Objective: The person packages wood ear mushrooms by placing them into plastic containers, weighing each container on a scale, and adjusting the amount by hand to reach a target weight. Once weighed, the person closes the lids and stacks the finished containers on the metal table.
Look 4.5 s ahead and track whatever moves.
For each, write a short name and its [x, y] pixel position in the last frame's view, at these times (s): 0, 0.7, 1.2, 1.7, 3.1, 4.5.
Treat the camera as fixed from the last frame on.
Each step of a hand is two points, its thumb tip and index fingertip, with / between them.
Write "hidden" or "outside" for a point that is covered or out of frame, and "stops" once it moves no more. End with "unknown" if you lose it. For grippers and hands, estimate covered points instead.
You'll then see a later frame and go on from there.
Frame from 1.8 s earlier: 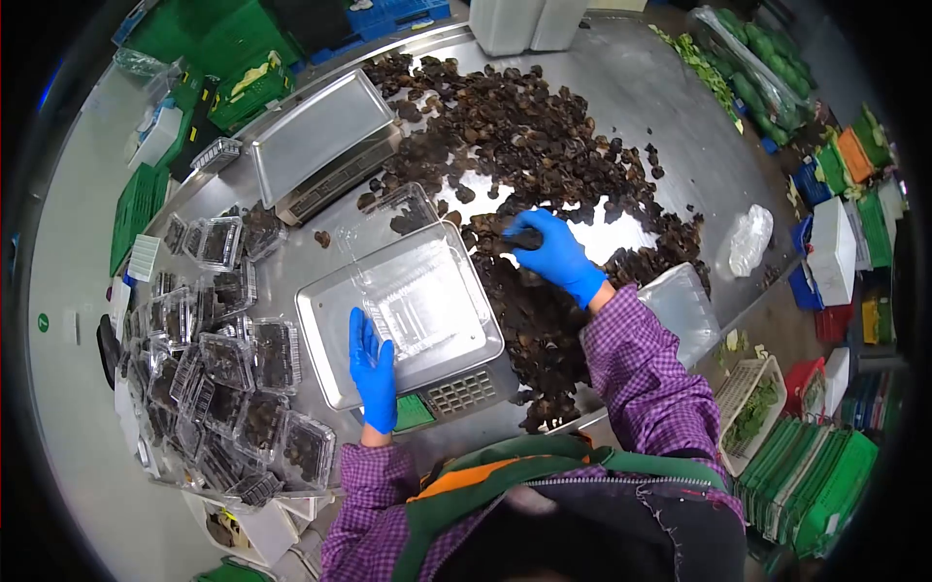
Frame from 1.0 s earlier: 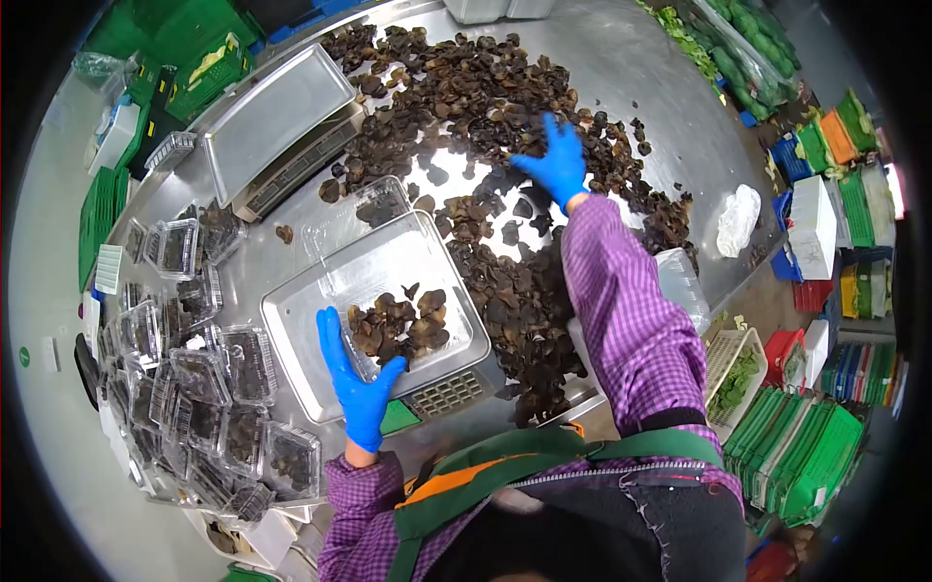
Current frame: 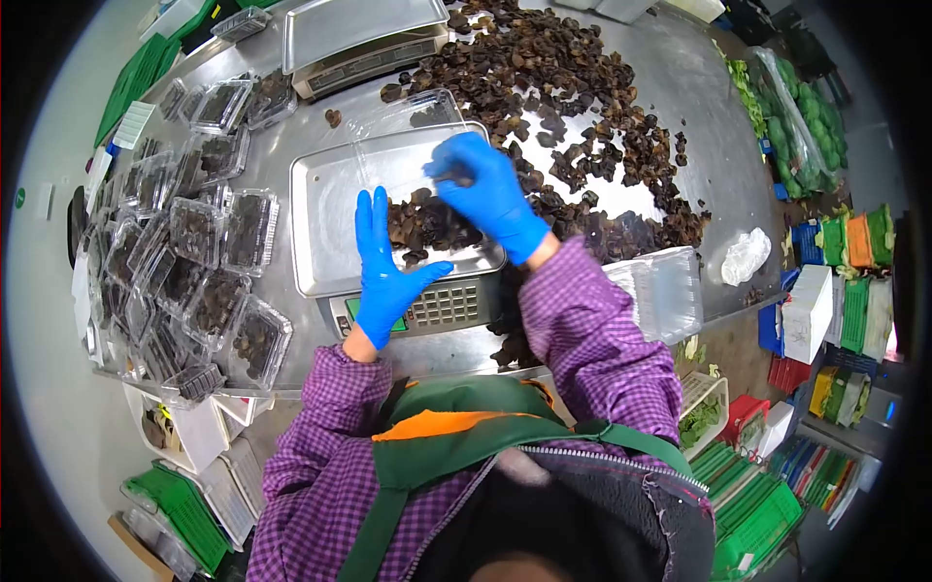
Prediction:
handful of wood ear mushrooms: [453, 176] [430, 217] hidden hidden hidden hidden
left hand: [448, 264]/[379, 192] [401, 247]/[355, 199] [324, 246]/[308, 224] [429, 251]/[370, 181] [367, 140]/[379, 122] [343, 178]/[340, 164]
right hand: [439, 183]/[435, 166] [434, 165]/[432, 125] [537, 260]/[536, 233] [531, 249]/[529, 240] [495, 205]/[492, 194] [522, 277]/[517, 251]

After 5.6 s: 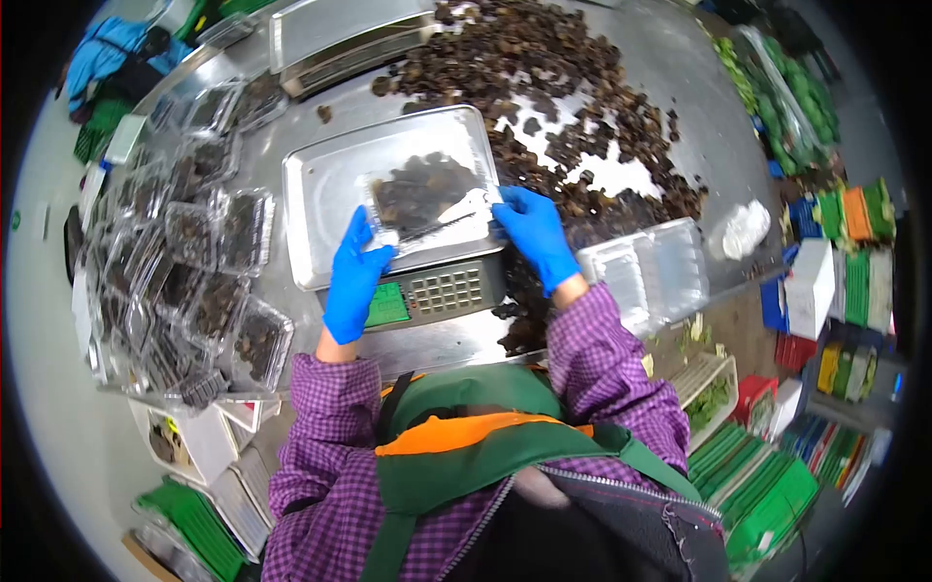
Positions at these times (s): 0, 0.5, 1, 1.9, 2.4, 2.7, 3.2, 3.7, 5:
clear plastic clamshell container: [428, 198] [427, 197] [427, 197] [177, 99] hidden hidden hidden hidden hidden
clear plastic clamshell container: hidden [630, 282] [620, 291] [417, 197] [434, 193] [434, 193] [434, 193] [418, 201] [406, 205]
handful of wood ear mushrooms: hidden hidden hidden hidden hidden [517, 180] [503, 173] [415, 203] hidden
left hand: [391, 247]/[366, 210] [338, 266]/[322, 236] [342, 238]/[329, 210] [151, 163]/[175, 147] [333, 182]/[320, 160] [355, 187]/[342, 162] [390, 227]/[366, 181] [370, 226]/[350, 189] [410, 229]/[344, 180]
right hand: [492, 207]/[492, 192] [590, 273]/[607, 248] [632, 291]/[628, 287] [467, 248]/[447, 224] [548, 239]/[546, 166] [530, 200]/[517, 179] [505, 181]/[508, 154] [508, 191]/[509, 131] [428, 199]/[398, 176]

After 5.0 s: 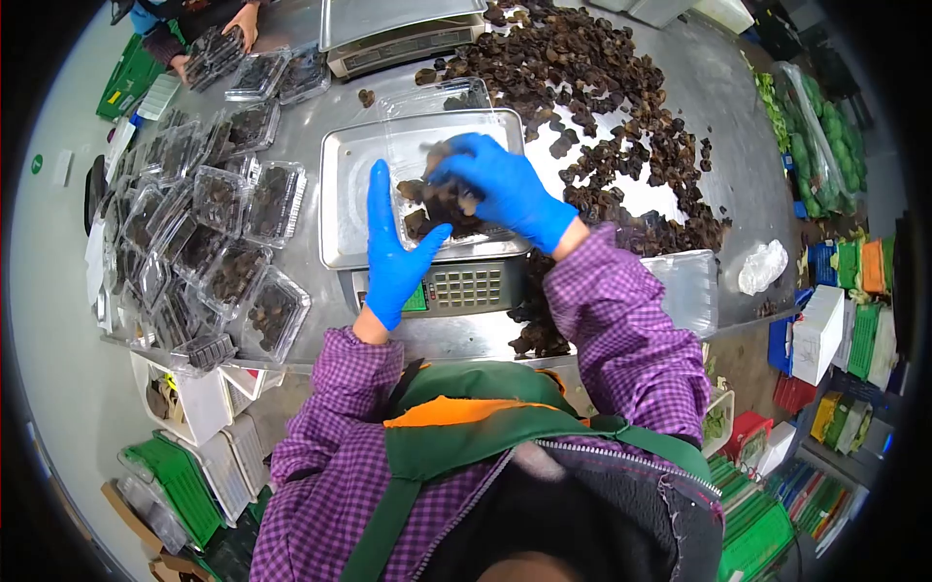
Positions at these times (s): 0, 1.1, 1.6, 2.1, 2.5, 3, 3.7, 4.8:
handful of wood ear mushrooms: [450, 175] [441, 199] hidden hidden hidden hidden hidden hidden
wood ear mushroom piece: hidden hidden hidden hidden hidden hidden [489, 202] [747, 327]
left hand: [444, 224]/[386, 167] [336, 224]/[330, 200] [364, 192]/[359, 168] unknown
right hand: [465, 197]/[438, 171] [601, 205]/[604, 183] [545, 218]/[553, 182] [485, 199]/[480, 186] [493, 187]/[488, 175] [452, 209]/[468, 192] [505, 194]/[499, 202] [747, 331]/[739, 337]

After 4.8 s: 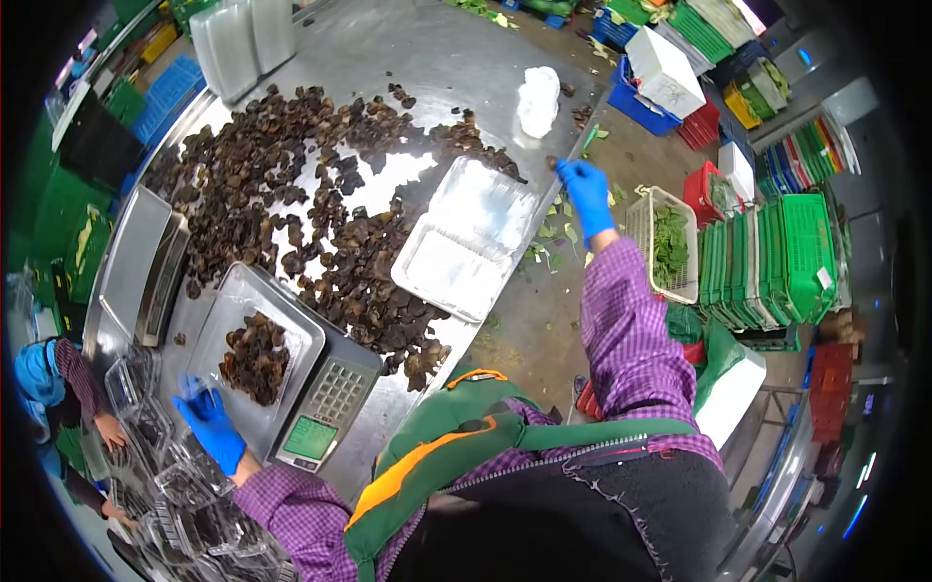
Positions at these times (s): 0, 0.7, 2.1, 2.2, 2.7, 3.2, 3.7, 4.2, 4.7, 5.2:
clear plastic clamshell container: [258, 358] [255, 364] [247, 374] [247, 374] [255, 358] [224, 372] [173, 525] [173, 525] [157, 524] [114, 451]
clear plastic clamshell container: [447, 271] [447, 271] [449, 271] [451, 268] [443, 278] [259, 359] [239, 382] stops
filled clear plastic container: [207, 459] [207, 459] [207, 459] [207, 459] [207, 459] [207, 459] [207, 459] [207, 459] [197, 456] [167, 432]
filled clear plastic container: [183, 488] [183, 488] [183, 488] [183, 488] [183, 488] [183, 488] [183, 488] [183, 488] [165, 479] [141, 428]
filled clear plastic container: [236, 523] [236, 523] [236, 523] [236, 523] [236, 523] [236, 523] [236, 523] [236, 523] [230, 524] [182, 487]
filled clear plastic container: outside outside outside outside outside outside outside outside [261, 575] [206, 530]
filled clear plastic container: hidden hidden hidden hidden hidden [210, 572] [210, 572] [210, 572] [205, 570] [164, 516]
filled clear plastic container: hidden hidden hidden hidden hidden outside outside outside outside [186, 548]
filled clear plastic container: [207, 531] [207, 531] [207, 531] [207, 531] [207, 531] [207, 531] [207, 531] [207, 531] [196, 526] [160, 491]
filled clear plastic container: hidden hidden hidden hidden hidden hidden hidden [250, 560] [233, 549] [198, 511]
left hand: [176, 403]/[182, 379] [248, 405]/[224, 402] [238, 456]/[229, 445] [237, 452]/[228, 440] [227, 396]/[210, 399] [191, 416]/[192, 409] [211, 528]/[205, 564] outside outside [193, 556]/[196, 568]
right hand: [556, 165]/[558, 175] [310, 305]/[304, 299] [423, 289]/[424, 269] [424, 292]/[429, 277] [443, 248]/[439, 248] [275, 377]/[251, 371] [285, 356]/[261, 346] [259, 511]/[226, 467] [228, 500]/[225, 455] [183, 467]/[189, 441]

